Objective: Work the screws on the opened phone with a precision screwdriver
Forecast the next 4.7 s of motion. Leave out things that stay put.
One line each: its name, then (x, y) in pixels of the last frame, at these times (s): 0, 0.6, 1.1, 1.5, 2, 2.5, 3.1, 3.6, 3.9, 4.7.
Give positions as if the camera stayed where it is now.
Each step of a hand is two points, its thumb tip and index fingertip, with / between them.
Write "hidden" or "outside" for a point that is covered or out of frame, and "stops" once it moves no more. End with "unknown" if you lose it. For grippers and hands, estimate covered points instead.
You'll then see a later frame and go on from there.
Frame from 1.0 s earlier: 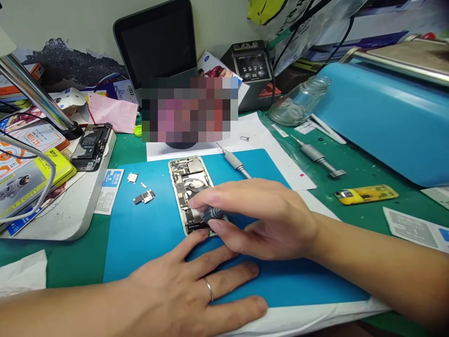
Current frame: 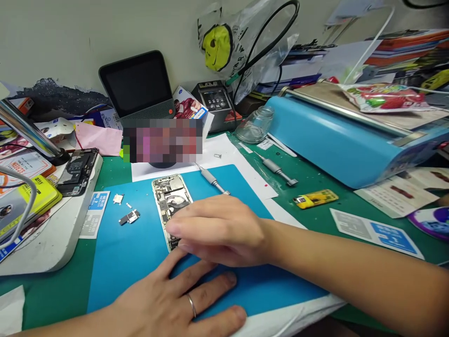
dark gray precision screwdriver: hidden hidden hidden hidden (196, 236) (192, 235) (188, 235) (182, 236) (185, 232) (187, 219)
left hand: (209, 334)/(237, 311) outside/(238, 311) (209, 336)/(237, 311) outside/(237, 310) outside/(241, 314) outside/(242, 317) outside/(242, 316) outside/(243, 317) outside/(241, 316) outside/(243, 317)
right hand: (185, 243)/(167, 236) (186, 246)/(169, 240) (187, 242)/(166, 238) (185, 232)/(160, 229) (188, 234)/(170, 231) (185, 245)/(172, 237) (188, 234)/(171, 232) (183, 241)/(167, 232) (184, 239)/(169, 228) (188, 227)/(167, 198)

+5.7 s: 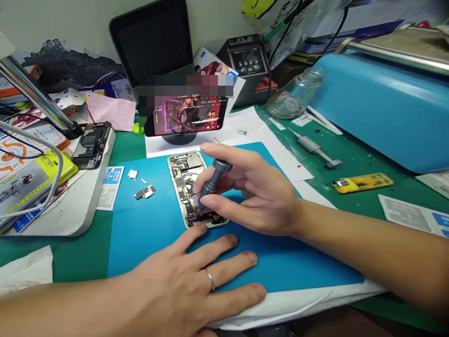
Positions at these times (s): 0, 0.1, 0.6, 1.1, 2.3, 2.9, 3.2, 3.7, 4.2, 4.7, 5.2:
dark gray precision screwdriver: (211, 184) (211, 183) (216, 181) (230, 155) (197, 194) (191, 201) (187, 208) (186, 208) (188, 205) (190, 202) (192, 200)
left hand: (225, 335)/(263, 293) (224, 335)/(262, 292) outside/(258, 290) outside/(267, 293) (227, 327)/(260, 294) stops
right hand: (204, 200)/(194, 152) (203, 199)/(195, 151) (206, 197)/(204, 148) unknown

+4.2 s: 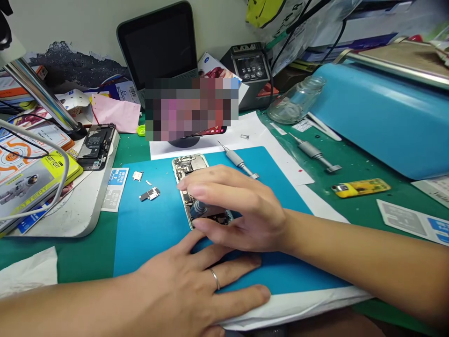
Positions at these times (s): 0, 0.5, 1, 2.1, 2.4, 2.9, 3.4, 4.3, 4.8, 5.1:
dark gray precision screwdriver: (199, 208) (200, 205) (203, 203) (208, 188) (210, 186) (206, 183) (204, 184) (209, 181) stops
left hand: (234, 330)/(264, 294) (234, 332)/(266, 294) (235, 332)/(266, 294) (235, 334)/(269, 298) (237, 335)/(266, 296) (236, 331)/(263, 293) (235, 332)/(266, 295) (233, 336)/(267, 297) outside/(266, 296) outside/(268, 298)
right hand: (198, 216)/(183, 203) (197, 212)/(185, 202) (200, 213)/(188, 190) (204, 201)/(201, 159) (205, 198)/(199, 162) (201, 195)/(192, 162) (199, 195)/(191, 161) (203, 192)/(197, 159) stops

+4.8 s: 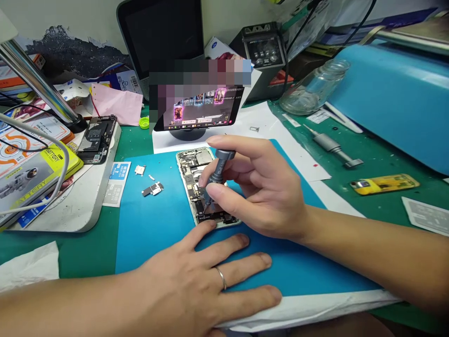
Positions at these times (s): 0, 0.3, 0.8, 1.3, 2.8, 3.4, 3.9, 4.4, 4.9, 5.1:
dark gray precision screwdriver: (216, 174) (215, 174) (232, 168) (252, 156) (226, 169) (230, 161) stops
light gray precision screwdriver: hidden hidden hidden hidden hidden hidden (245, 152) (243, 159) (239, 160) (233, 158)
left hand: (238, 336)/(274, 296) outside/(276, 298) outside/(276, 298) outside/(277, 298) outside/(279, 293) outside/(277, 293) outside/(279, 294) outside/(280, 297) stops
right hand: (208, 188)/(204, 150) (208, 187)/(203, 151) (215, 180)/(222, 135) (219, 173)/(233, 121) (229, 160)/(215, 165) (226, 154)/(220, 156) (233, 144)/(234, 139) (233, 142)/(237, 153) (242, 143)/(233, 151) (237, 149)/(223, 149)

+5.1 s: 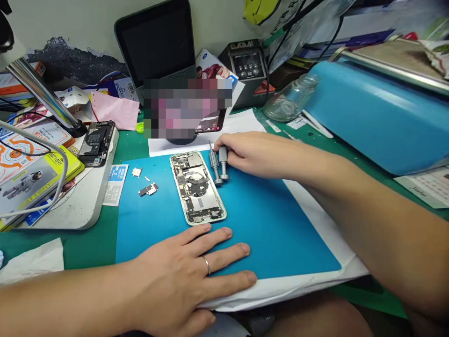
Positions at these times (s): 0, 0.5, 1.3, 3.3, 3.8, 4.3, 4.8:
light gray precision screwdriver: (223, 160) (221, 163) (245, 140) (227, 191) (241, 216) (223, 216) (207, 216)
right hand: (227, 152)/(215, 152) (225, 156)/(215, 158) (222, 141)/(224, 149) (213, 209)/(195, 176) (228, 218)/(210, 218) unknown

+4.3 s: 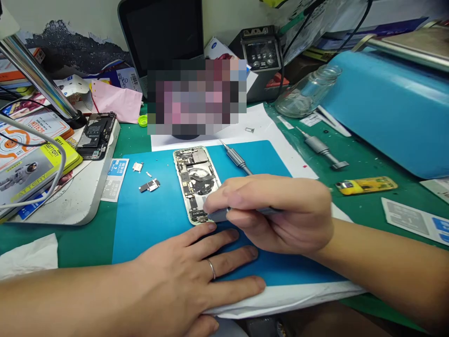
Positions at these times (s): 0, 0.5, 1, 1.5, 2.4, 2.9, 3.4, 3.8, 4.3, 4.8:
light gray precision screwdriver: (232, 217) (213, 216) (218, 213) (216, 215) (209, 211) (210, 210) (210, 214) stops

